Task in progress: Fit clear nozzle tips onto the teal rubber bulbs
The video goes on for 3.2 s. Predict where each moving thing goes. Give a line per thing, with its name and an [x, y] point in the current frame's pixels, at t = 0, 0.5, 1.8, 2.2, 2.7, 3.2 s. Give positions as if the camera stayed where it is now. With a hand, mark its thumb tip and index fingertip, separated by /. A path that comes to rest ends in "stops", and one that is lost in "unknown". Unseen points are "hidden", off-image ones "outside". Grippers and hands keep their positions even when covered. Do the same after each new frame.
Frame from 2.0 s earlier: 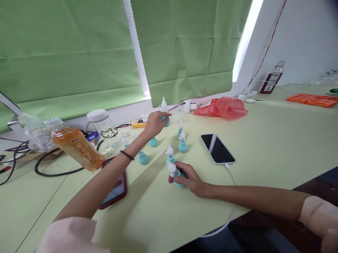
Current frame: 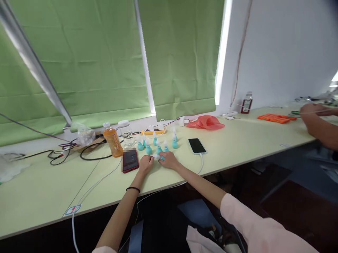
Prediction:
clear nozzle tip: [155, 157] [156, 155] [147, 156] hidden hidden hidden

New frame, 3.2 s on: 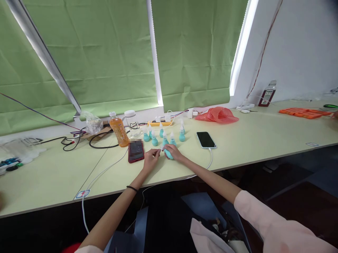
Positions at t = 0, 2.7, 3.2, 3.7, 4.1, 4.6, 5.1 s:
left hand: [161, 151]/[162, 151] [161, 152]/[163, 151] [161, 152]/[163, 153] [161, 153]/[161, 155] [156, 149]/[158, 150] [160, 150]/[160, 150] [153, 148]/[156, 156]

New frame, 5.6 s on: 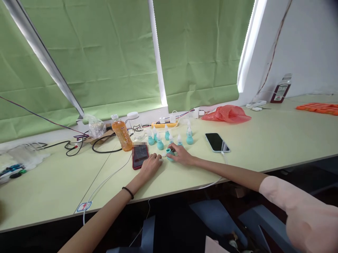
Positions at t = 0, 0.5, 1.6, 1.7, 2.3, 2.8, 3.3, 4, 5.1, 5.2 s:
teal rubber bulb: [170, 154] [169, 158] [170, 155] [171, 155] [181, 136] stops
teal rubber bulb: [179, 144] [179, 144] [180, 146] [181, 142] [185, 149] [185, 149] [185, 153] [181, 149] stops
clear nozzle tip: [179, 137] [179, 137] [181, 141] [189, 140] [192, 145] [182, 142] [173, 146] hidden hidden hidden
left hand: [161, 161]/[161, 159] [164, 159]/[165, 157] [170, 159]/[171, 150] [172, 157]/[172, 151] [183, 137]/[181, 134] [182, 131]/[182, 130] [177, 144]/[171, 153] [171, 148]/[171, 146] [175, 147]/[176, 146] [174, 147]/[175, 145]
right hand: [168, 155]/[168, 151] [170, 160]/[167, 157] [180, 150]/[182, 145] [182, 146]/[183, 141] [185, 153]/[185, 147] [183, 151]/[183, 150] [183, 156]/[186, 156] [180, 151]/[180, 147] [180, 146]/[178, 150] [180, 146]/[177, 150]

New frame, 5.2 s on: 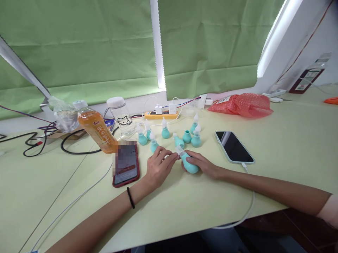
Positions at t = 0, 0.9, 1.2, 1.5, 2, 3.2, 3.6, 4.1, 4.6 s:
teal rubber bulb: [190, 164] [190, 166] [191, 164] [192, 165] [192, 167] [192, 165] [192, 165] [195, 154] [191, 163]
left hand: [176, 158]/[178, 155] [176, 160]/[177, 159] [173, 154]/[174, 155] [180, 159]/[177, 159] [178, 158]/[180, 161] [177, 157]/[179, 160] [177, 156]/[180, 161] [168, 149]/[167, 154] [163, 153]/[163, 153]
right hand: [186, 157]/[180, 161] [186, 158]/[180, 162] [187, 157]/[181, 161] [187, 158]/[183, 164] [186, 159]/[184, 164] [187, 158]/[184, 164] [187, 157]/[185, 163] [192, 148]/[188, 154] [184, 159]/[183, 164]

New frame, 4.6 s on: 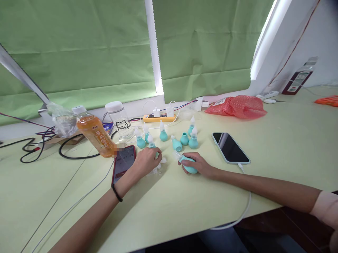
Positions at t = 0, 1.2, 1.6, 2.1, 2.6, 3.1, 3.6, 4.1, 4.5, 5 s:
teal rubber bulb: [189, 165] [185, 152] stops
teal rubber bulb: [177, 145] [177, 145] [177, 145] [178, 145] [173, 142] [187, 170] [185, 177] [191, 175] [188, 169] [187, 174]
clear nozzle tip: hidden hidden hidden hidden [166, 129] [183, 162] [174, 176] [165, 167] hidden hidden
left hand: [161, 155]/[161, 156] [169, 163]/[166, 159] [161, 165]/[164, 158] [175, 151]/[176, 143] [174, 151]/[173, 143] [183, 190]/[172, 186] [172, 163]/[167, 180] [169, 159]/[161, 169] [168, 163]/[166, 160] [176, 167]/[177, 170]
right hand: [181, 161]/[181, 166] [184, 152]/[182, 151] [184, 150]/[183, 144] [185, 151]/[184, 146] [188, 158]/[191, 143] [188, 177]/[182, 178] [191, 186]/[187, 191] [188, 180]/[179, 181] [181, 174]/[182, 164] [182, 171]/[182, 168]

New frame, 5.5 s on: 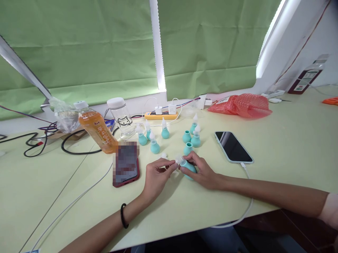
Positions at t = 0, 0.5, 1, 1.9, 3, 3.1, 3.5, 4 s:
teal rubber bulb: [189, 169] [191, 166] [189, 168] [193, 153] [173, 150] stops
teal rubber bulb: [155, 148] [155, 148] [155, 148] [155, 148] [154, 144] [154, 139] [190, 176] [188, 176]
clear nozzle tip: [152, 136] [152, 136] [152, 136] [152, 136] [151, 133] [156, 125] [174, 170] [158, 150]
left hand: [178, 166]/[178, 164] [173, 165]/[175, 168] [163, 160]/[166, 161] [178, 166]/[171, 172] [176, 174]/[176, 174] [176, 174]/[176, 173] [173, 170]/[169, 171] [161, 150]/[159, 153]
right hand: [182, 169]/[185, 164] [185, 165]/[186, 161] [182, 173]/[181, 163] [188, 161]/[188, 151] [151, 140]/[156, 142] [155, 135]/[156, 136] [186, 179]/[184, 177] [183, 179]/[183, 175]

